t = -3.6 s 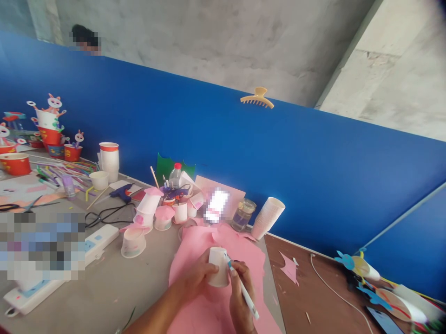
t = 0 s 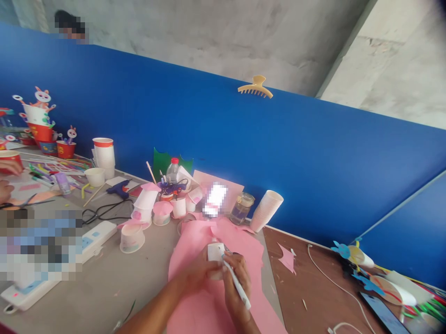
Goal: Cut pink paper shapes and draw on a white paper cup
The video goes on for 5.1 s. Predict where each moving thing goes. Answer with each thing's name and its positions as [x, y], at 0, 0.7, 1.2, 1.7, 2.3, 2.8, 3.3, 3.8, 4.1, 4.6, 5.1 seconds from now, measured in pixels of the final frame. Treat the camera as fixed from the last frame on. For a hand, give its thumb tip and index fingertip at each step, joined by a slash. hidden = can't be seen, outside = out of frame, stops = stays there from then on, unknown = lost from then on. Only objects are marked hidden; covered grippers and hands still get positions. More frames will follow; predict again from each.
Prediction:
white and blue marker pen: [236, 282] [237, 281] [239, 281] [239, 279] [243, 276] [244, 273] [242, 278] [238, 282] [239, 282] [243, 277] [246, 275]
left hand: [228, 264]/[226, 259] [225, 267]/[225, 255] [223, 268]/[225, 254] [223, 269]/[227, 252] [220, 269]/[224, 252] [221, 268]/[226, 249] [219, 262]/[225, 249] [220, 263]/[224, 253] [219, 264]/[222, 255] [218, 264]/[222, 250] [219, 266]/[226, 250]
right hand: [227, 266]/[223, 260] [228, 266]/[224, 259] [230, 266]/[226, 264] [229, 265]/[225, 262] [233, 260]/[229, 259] [233, 259]/[229, 258] [232, 263]/[228, 262] [228, 266]/[223, 264] [229, 266]/[224, 265] [232, 261]/[228, 262] [234, 261]/[230, 260]

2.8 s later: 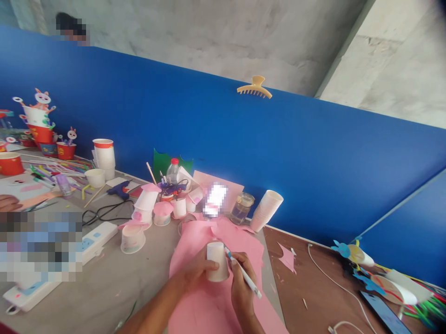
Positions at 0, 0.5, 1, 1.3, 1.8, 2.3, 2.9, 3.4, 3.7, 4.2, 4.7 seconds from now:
white and blue marker pen: [245, 273] [242, 277] [239, 282] [240, 282] [244, 276] [246, 274] [241, 280] [244, 275] [245, 274] [245, 278] [242, 268]
right hand: [233, 259]/[230, 258] [233, 263]/[228, 261] [229, 266]/[224, 264] [229, 266]/[225, 265] [233, 261]/[228, 262] [235, 260]/[230, 260] [231, 265]/[226, 263] [233, 260]/[228, 261] [234, 260]/[229, 260] [235, 261]/[231, 260] [236, 256]/[236, 245]

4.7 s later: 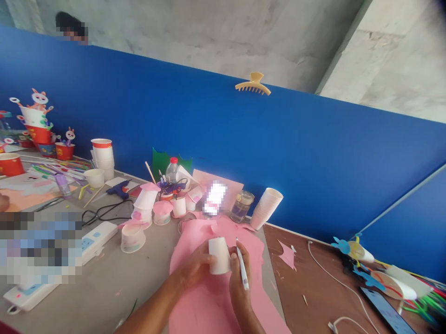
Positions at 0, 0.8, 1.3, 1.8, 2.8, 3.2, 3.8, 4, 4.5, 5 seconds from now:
white and blue marker pen: [242, 265] [235, 270] [231, 272] [232, 272] [231, 272] [234, 275] [235, 282] stops
left hand: [218, 259]/[225, 243] [223, 261]/[228, 246] [226, 265]/[231, 254] [227, 262]/[233, 253] [227, 262]/[231, 251] [225, 259]/[229, 251] [224, 258]/[228, 250] [225, 259]/[230, 253] stops
right hand: [236, 254]/[236, 243] [228, 260]/[230, 246] [225, 261]/[228, 248] [228, 261]/[228, 248] [226, 262]/[227, 248] [226, 265]/[229, 249] [229, 266]/[228, 257] [228, 266]/[223, 263] stops

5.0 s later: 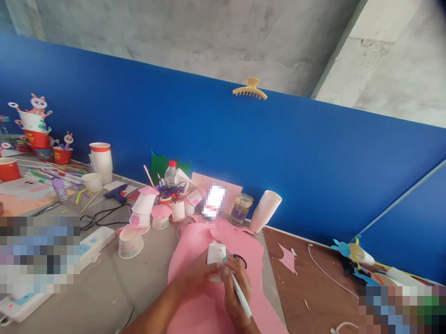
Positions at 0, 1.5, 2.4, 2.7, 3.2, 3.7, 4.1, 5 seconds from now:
white and blue marker pen: [238, 289] [242, 285] [243, 279] [245, 277] [244, 277] [237, 288] [237, 287] [240, 281]
right hand: [228, 270]/[223, 267] [232, 267]/[227, 265] [234, 263]/[229, 261] [234, 261]/[230, 259] [234, 262]/[229, 260] [228, 270]/[222, 268] [226, 270]/[219, 270] [231, 265]/[226, 266]

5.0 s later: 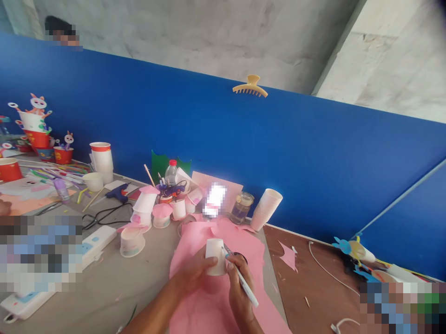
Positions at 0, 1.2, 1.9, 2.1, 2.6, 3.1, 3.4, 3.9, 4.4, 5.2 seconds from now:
white and blue marker pen: [241, 278] [241, 282] [244, 278] [243, 278] [247, 269] [238, 271] [231, 275] [228, 279] [239, 282] [237, 282]
left hand: [220, 260]/[227, 249] [222, 262]/[227, 255] [221, 262]/[229, 250] [221, 262]/[228, 252] [219, 260]/[227, 251] [216, 250]/[228, 242] [223, 265]/[229, 249] [221, 262]/[227, 246] [219, 254]/[224, 240] unknown
right hand: [231, 263]/[227, 264] [231, 265]/[224, 267] [234, 261]/[229, 261] [233, 262]/[228, 262] [242, 260]/[239, 249] [232, 262]/[233, 249] [226, 265]/[227, 252] [223, 270]/[223, 254] [232, 269]/[230, 256] [229, 266]/[225, 262]

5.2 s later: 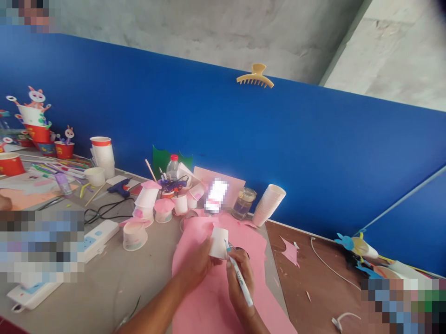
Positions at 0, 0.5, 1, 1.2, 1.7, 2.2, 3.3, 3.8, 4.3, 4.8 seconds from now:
white paper cup: [220, 244] [220, 244] [219, 244] [219, 243] [219, 243] [219, 244] [216, 240] [215, 239] [216, 239] [206, 229]
white and blue marker pen: [240, 276] [249, 265] [246, 266] [245, 266] [244, 266] [245, 266] [251, 257] [258, 260] [240, 280] [250, 251]
right hand: [231, 261]/[228, 257] [240, 256]/[231, 255] [235, 258]/[230, 252] [234, 258]/[230, 253] [233, 258]/[229, 254] [235, 258]/[230, 261] [243, 248]/[237, 253] [249, 250]/[243, 249] [231, 266]/[223, 260] [241, 246]/[246, 236]

